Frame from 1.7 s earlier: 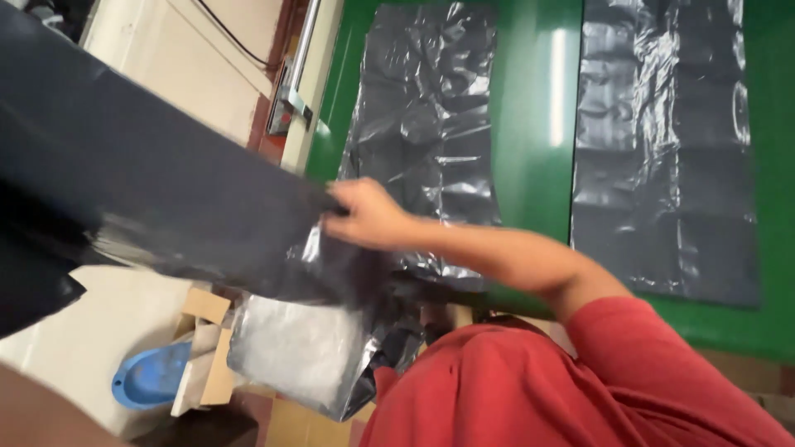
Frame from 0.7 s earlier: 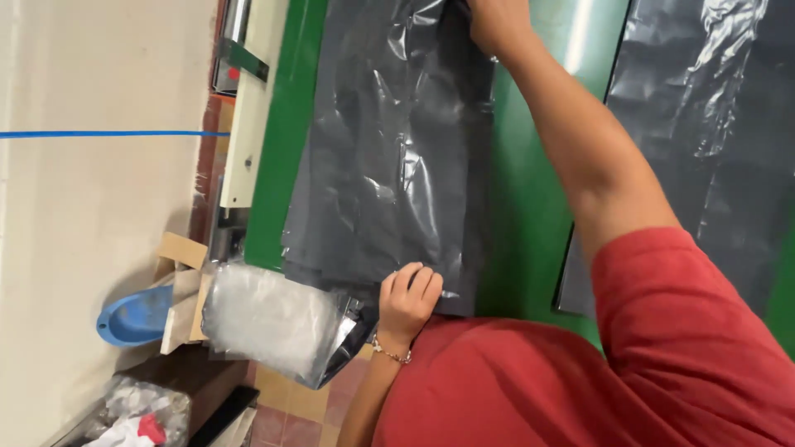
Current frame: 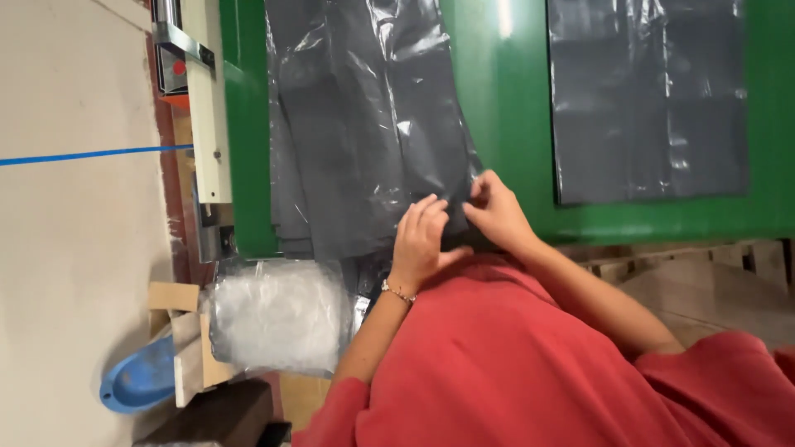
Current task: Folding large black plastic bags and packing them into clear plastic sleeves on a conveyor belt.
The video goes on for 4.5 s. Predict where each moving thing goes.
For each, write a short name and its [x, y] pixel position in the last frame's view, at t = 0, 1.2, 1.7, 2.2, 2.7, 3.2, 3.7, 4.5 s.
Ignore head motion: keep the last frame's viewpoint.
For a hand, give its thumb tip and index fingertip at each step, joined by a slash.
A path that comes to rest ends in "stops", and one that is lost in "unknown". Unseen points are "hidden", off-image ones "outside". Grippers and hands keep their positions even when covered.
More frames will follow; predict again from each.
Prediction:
black plastic bags: [379, 124] [357, 92] [376, 88] [356, 77] [350, 74] [360, 112] [346, 117] [345, 96]
left hand: [468, 236]/[446, 215] [320, 114]/[307, 114] [329, 161]/[336, 153] [380, 184]/[385, 191] [363, 169]/[370, 154] [372, 209]/[381, 198] [357, 206]/[354, 191] [272, 152]/[277, 128]
right hand: [465, 205]/[475, 191] [392, 168]/[398, 161] [424, 68]/[411, 90] outside [432, 36]/[438, 29] [432, 186]/[442, 172] [425, 160]/[429, 153] [397, 217]/[413, 201]

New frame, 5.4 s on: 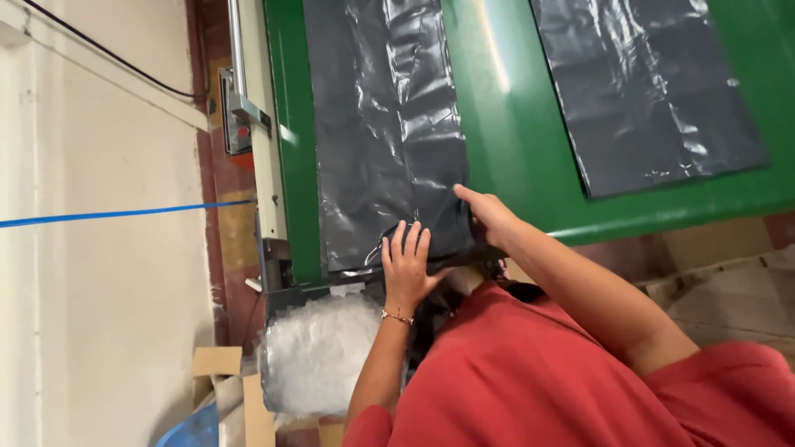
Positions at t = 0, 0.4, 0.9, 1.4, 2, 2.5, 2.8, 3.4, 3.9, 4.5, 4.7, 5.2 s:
black plastic bags: [391, 130] [403, 130] [448, 149] [440, 102] [437, 99] [440, 104] [433, 111] [444, 132] [442, 132] [447, 138] [445, 140] [444, 150]
left hand: [451, 268]/[427, 231] [374, 255]/[371, 246] [406, 238]/[402, 228] [371, 70]/[364, 69] [383, 125]/[367, 137] [452, 151]/[434, 122] [442, 132]/[421, 106] [430, 103]/[437, 107] [350, 123]/[384, 129] [423, 156]/[403, 130] [440, 150]/[426, 131] [437, 133]/[430, 109]
right hand: [450, 193]/[460, 204] [462, 201]/[469, 198] [566, 110]/[556, 153] [517, 60]/[472, 110] [505, 127]/[502, 121] [434, 163]/[436, 124] [438, 116]/[439, 81] [462, 81]/[463, 57] [494, 139]/[495, 146] [463, 81]/[465, 48] [459, 85]/[459, 71] [450, 149]/[453, 127]

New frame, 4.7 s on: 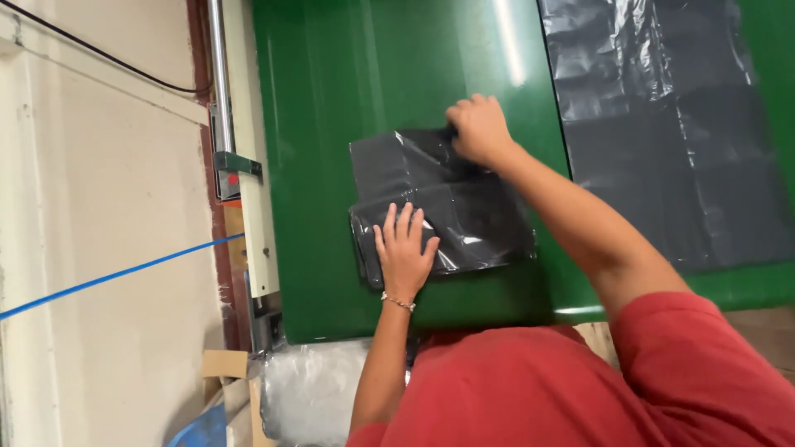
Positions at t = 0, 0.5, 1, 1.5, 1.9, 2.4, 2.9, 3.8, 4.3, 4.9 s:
black plastic bags: [441, 209] [437, 229] [436, 234] [442, 244] [413, 254] [418, 261] stops
black plastic bags: [658, 130] [658, 130] [658, 130] [658, 130] [658, 130] [641, 123] [683, 142] [620, 178] [631, 177] [638, 189]
left hand: [432, 234]/[417, 211] [430, 212]/[423, 186] [400, 300]/[384, 262] [382, 247]/[406, 260] [386, 263]/[372, 252] [661, 327]/[633, 271] [631, 302]/[633, 290] [556, 134]/[552, 131] [650, 137]/[642, 125] [563, 146]/[614, 155]
right hand: [460, 143]/[461, 129] [443, 235]/[447, 211] [444, 266]/[437, 221] [463, 286]/[455, 288] [633, 248]/[644, 243] [755, 225]/[767, 225] outside [731, 82]/[729, 83] [678, 94]/[683, 67] [788, 190]/[772, 187]

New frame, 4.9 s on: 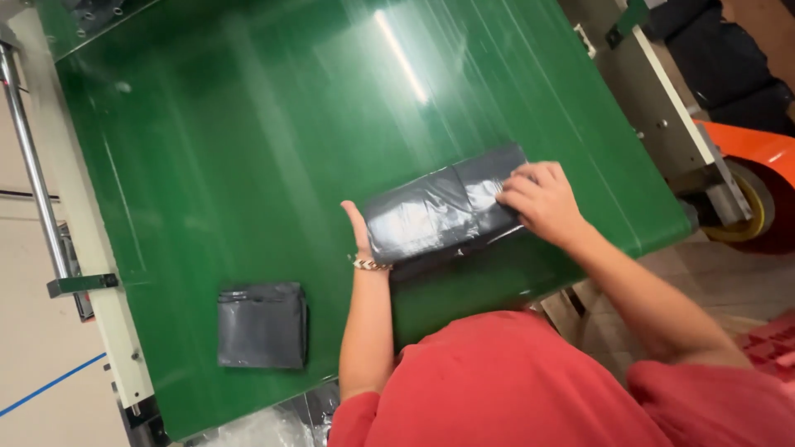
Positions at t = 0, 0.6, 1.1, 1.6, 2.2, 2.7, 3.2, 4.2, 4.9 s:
black plastic bags: [447, 209] [460, 229] [459, 225] [470, 246] [441, 278] [228, 361] [230, 360] [275, 351] [301, 345]
left hand: [350, 198]/[398, 192] [469, 225]/[455, 194] [429, 283]/[424, 280] [441, 241]/[433, 246] [427, 262]/[410, 256] [217, 334]/[200, 331] [225, 323]/[203, 323] outside outside
right hand: [508, 198]/[500, 197] [422, 228]/[423, 187] [450, 295]/[440, 247] [503, 246]/[493, 246] [463, 244]/[454, 208] [261, 312]/[255, 295] [248, 330]/[222, 301] [279, 323]/[280, 311] [324, 309]/[325, 299]

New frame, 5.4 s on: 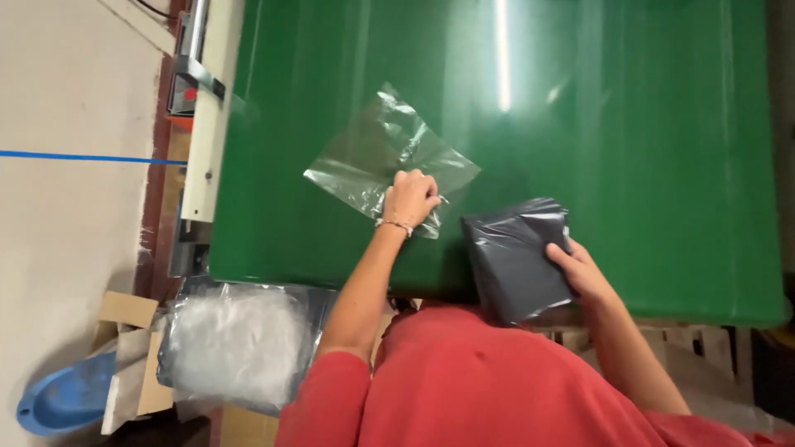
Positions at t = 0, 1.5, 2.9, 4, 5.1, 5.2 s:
black plastic bags: [519, 263] [452, 225] [391, 177] [420, 230] [534, 234] [537, 230]
clear plastic sleeve: [391, 155] [423, 177] [386, 173] [422, 229] [532, 230] [535, 225]
left hand: [439, 202]/[429, 199] [478, 189]/[477, 189] [490, 255]/[478, 196] [246, 281]/[252, 284] [462, 262]/[458, 259] [463, 257]/[456, 255]
right hand: [541, 244]/[540, 245] [456, 213]/[463, 191] [432, 198]/[433, 176] [478, 225]/[480, 209] [568, 245]/[583, 213] [567, 238]/[581, 206]

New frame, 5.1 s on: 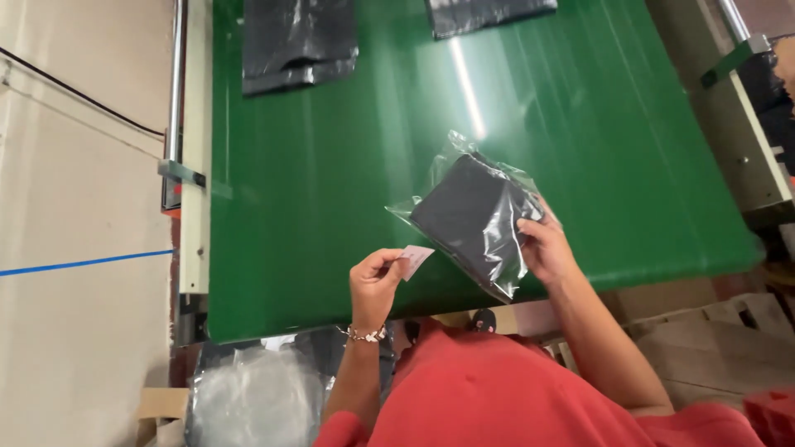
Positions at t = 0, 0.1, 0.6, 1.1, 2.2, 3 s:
black plastic bags: [476, 221] [476, 216] [424, 171] [429, 198] [419, 186] [425, 191]
clear plastic sleeve: [472, 217] [473, 213] [422, 169] [428, 193] [419, 186] [427, 186]
small white label: [415, 260] [419, 255] [412, 259] [473, 276] [444, 223] [413, 213]
left hand: [407, 258]/[405, 256] [412, 255]/[407, 254] [404, 261]/[404, 261] [466, 270]/[463, 272] [434, 217]/[436, 215] [479, 179]/[476, 177]
right hand: [516, 225]/[522, 193] [512, 219]/[519, 188] [452, 179]/[465, 166] [486, 265]/[478, 265] [460, 233]/[455, 218] [432, 248]/[488, 221]

